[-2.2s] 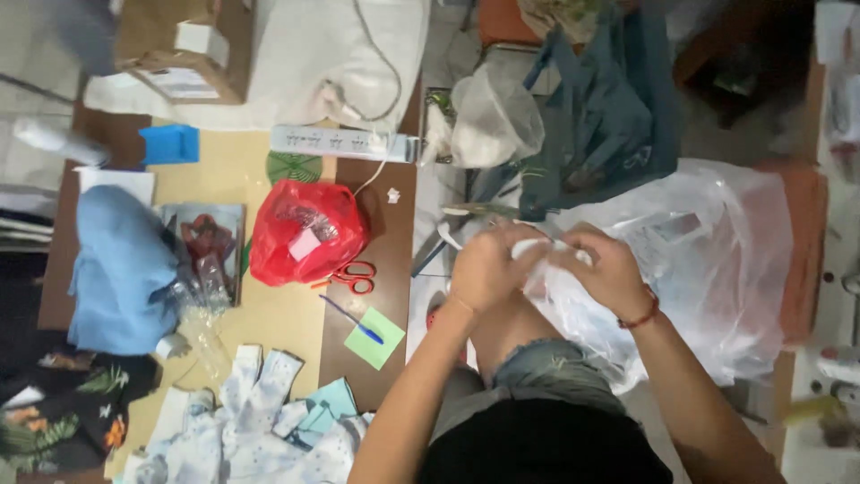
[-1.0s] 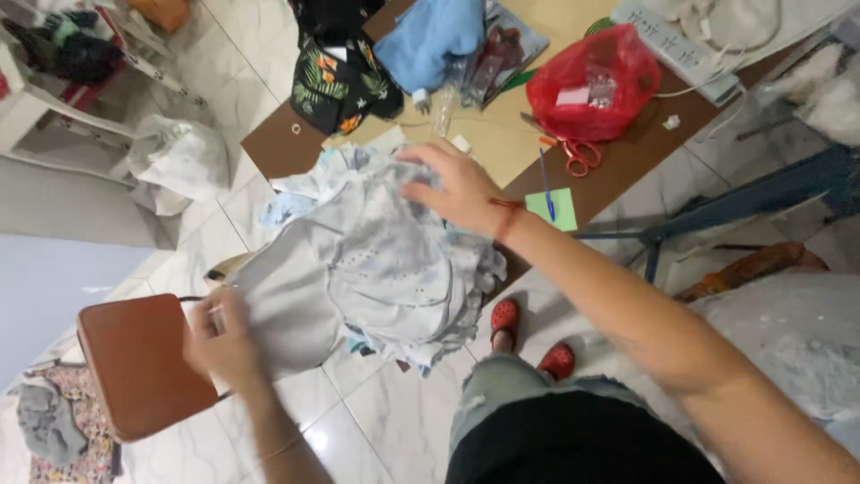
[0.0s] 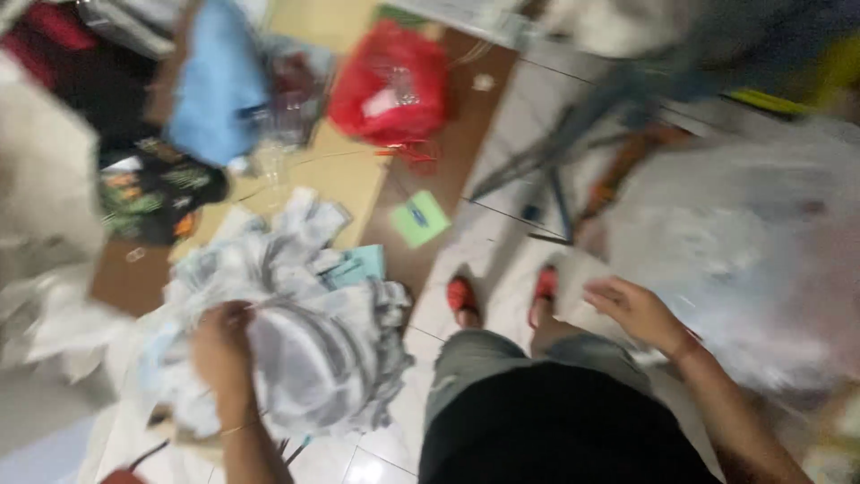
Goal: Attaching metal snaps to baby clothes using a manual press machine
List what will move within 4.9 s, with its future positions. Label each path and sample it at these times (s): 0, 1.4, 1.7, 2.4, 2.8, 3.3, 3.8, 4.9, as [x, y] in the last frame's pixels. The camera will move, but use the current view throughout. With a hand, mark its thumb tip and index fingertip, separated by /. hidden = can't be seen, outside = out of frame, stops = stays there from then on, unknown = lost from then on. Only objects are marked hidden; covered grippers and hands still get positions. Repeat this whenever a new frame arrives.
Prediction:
white baby garment with blue print: [298, 360] hidden hidden hidden [419, 329] [419, 329] [419, 329] hidden
white baby garment with blue print: hidden [692, 264] [752, 232] [644, 277] [594, 287] [600, 307] [608, 265] [615, 160]
left hand: [251, 318]/[250, 307] [555, 357]/[564, 338] [619, 329]/[626, 311] [610, 287]/[597, 271] [603, 359]/[583, 287] [583, 304]/[558, 330] [643, 294]/[614, 243] [635, 158]/[621, 171]
right hand: [591, 302]/[584, 292] [742, 267]/[731, 266] [773, 235]/[794, 245] [739, 299]/[726, 229] [617, 289]/[626, 296] [658, 306]/[626, 273] [647, 274]/[643, 268] [728, 72]/[722, 84]

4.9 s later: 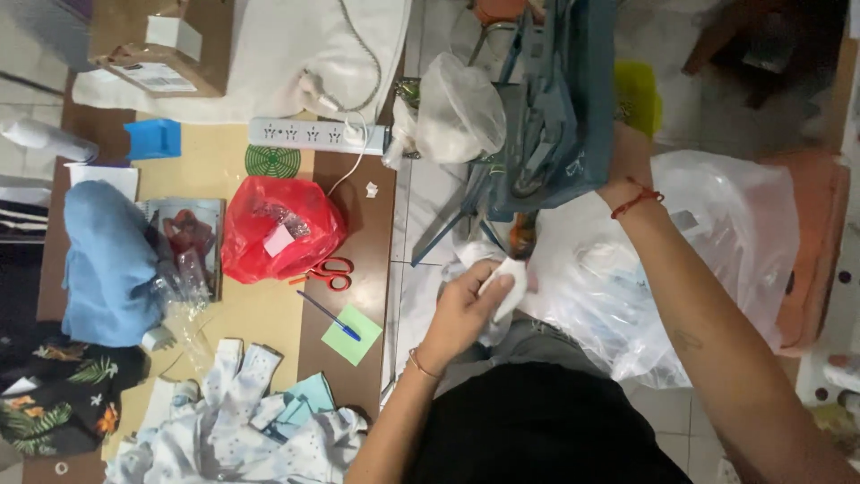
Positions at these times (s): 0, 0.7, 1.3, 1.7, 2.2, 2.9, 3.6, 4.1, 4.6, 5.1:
white baby garment with blue print: [497, 285] [489, 279] [493, 270] [497, 267] [493, 265] [490, 260] [491, 248] [498, 246] [496, 228] [486, 242]
left hand: [512, 281]/[506, 291] [479, 267]/[485, 275] [467, 245]/[499, 259] [497, 253]/[498, 256] [504, 260]/[503, 265] [493, 248]/[497, 256] [492, 235]/[497, 244] [495, 218]/[496, 218] [494, 211]/[497, 214] [493, 209]/[492, 215]
right hand: [571, 158]/[571, 169] [520, 217]/[512, 194] [608, 137]/[608, 131] [617, 134]/[621, 146] [623, 140]/[630, 153] [533, 186]/[538, 183] [519, 208]/[529, 203] [514, 199]/[516, 184] [515, 197]/[522, 185] [519, 205]/[524, 195]

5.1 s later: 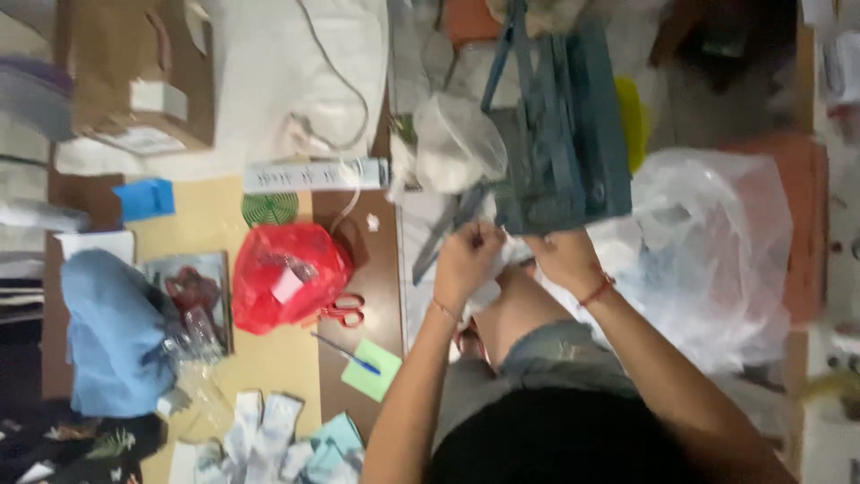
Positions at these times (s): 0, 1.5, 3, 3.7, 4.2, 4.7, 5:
white baby garment with blue print: [494, 269] [500, 324] [512, 325] [518, 312] [508, 302] [523, 300] [516, 284]
left hand: [498, 237]/[497, 241] [497, 304]/[482, 314] [516, 304]/[514, 320] [512, 294]/[516, 292] [499, 288]/[505, 285] [514, 284]/[517, 280] [498, 248]/[495, 253]
right hand: [522, 229]/[525, 218] [574, 115]/[571, 123] unknown

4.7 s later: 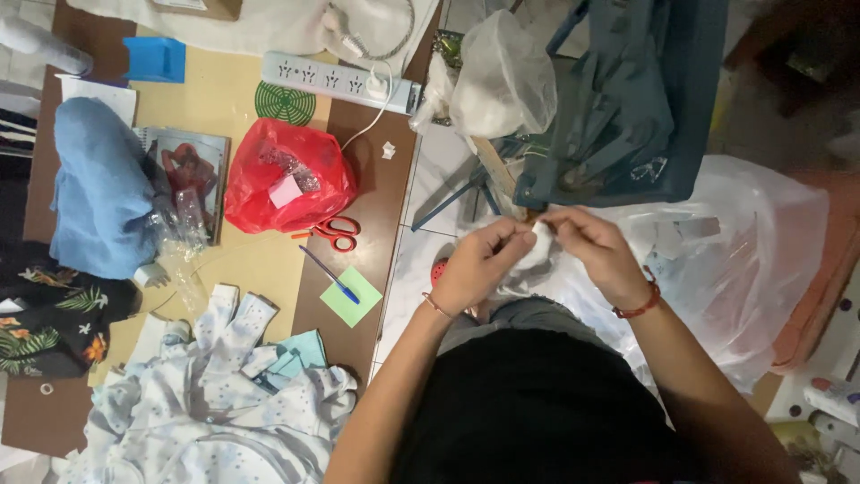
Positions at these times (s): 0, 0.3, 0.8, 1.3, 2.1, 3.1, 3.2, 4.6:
white baby garment with blue print: [532, 258] [530, 240] [528, 235] [523, 232] [528, 276] [539, 304] [538, 305] [573, 297]
left hand: [530, 238]/[533, 236] [523, 198]/[517, 203] [518, 195]/[511, 201] [514, 199]/[512, 203] [526, 238]/[521, 235] [565, 339]/[567, 333] [563, 338]/[566, 332] [569, 345]/[560, 325]
right hand: [558, 220]/[544, 224] [545, 181]/[543, 171] [534, 182]/[541, 166] [540, 177]/[545, 158] [533, 303]/[543, 289] [580, 335]/[577, 341] [581, 333]/[583, 341] [599, 308]/[589, 320]

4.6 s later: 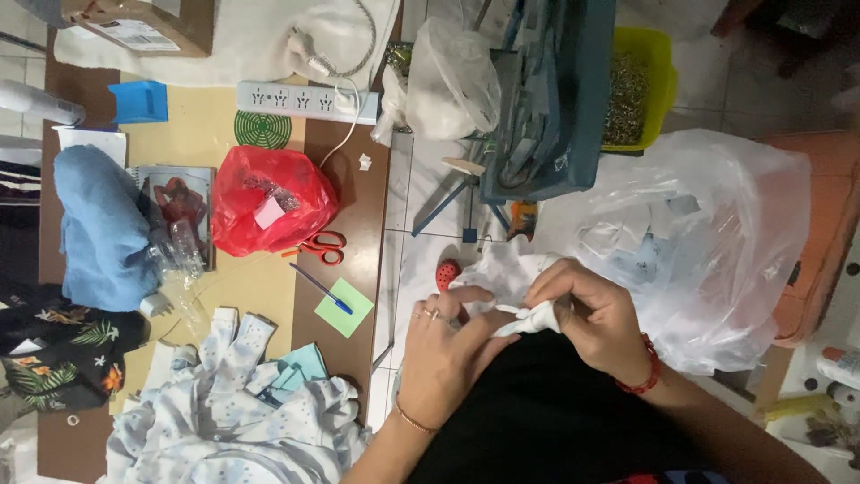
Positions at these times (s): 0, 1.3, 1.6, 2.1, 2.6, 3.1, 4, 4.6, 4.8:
white baby garment with blue print: [517, 289] [505, 368] [478, 341] [498, 315] [490, 282] [504, 273] [509, 313] [499, 287] [496, 294]
left hand: [515, 337]/[508, 318] [445, 468]/[448, 455] [507, 270]/[495, 283] [489, 313]/[503, 288] [487, 311]/[478, 291] [470, 321]/[440, 340] [523, 355]/[467, 368] [515, 335]/[502, 325] [507, 330]/[494, 317]
right hand: [542, 297]/[535, 311] [600, 444]/[580, 428] [427, 375]/[435, 377] [553, 285]/[552, 262] [518, 291]/[526, 270] [549, 269]/[571, 231] [545, 322]/[536, 314] [570, 102]/[570, 117] [578, 105]/[582, 119]

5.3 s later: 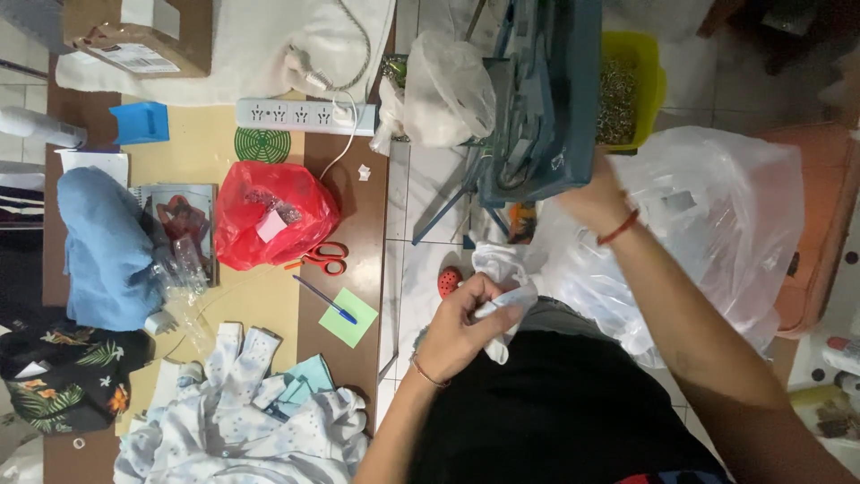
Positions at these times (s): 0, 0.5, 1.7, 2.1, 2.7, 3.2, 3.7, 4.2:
white baby garment with blue print: [503, 289] [483, 280] [487, 278] [482, 264] [487, 250] [494, 256] [490, 228] [479, 216]
left hand: [517, 316]/[503, 309] [504, 304]/[499, 307] [509, 296]/[502, 295] [505, 272]/[495, 268] [501, 257]/[496, 256] [501, 259]/[502, 254] [487, 200]/[479, 204] [486, 189]/[479, 195]
right hand: [531, 176]/[541, 163] [532, 184]/[538, 181] [612, 117]/[610, 108] [568, 146]/[563, 148] [518, 161]/[513, 162] [519, 219]/[505, 227] [505, 181]/[506, 166] [496, 179]/[499, 166]

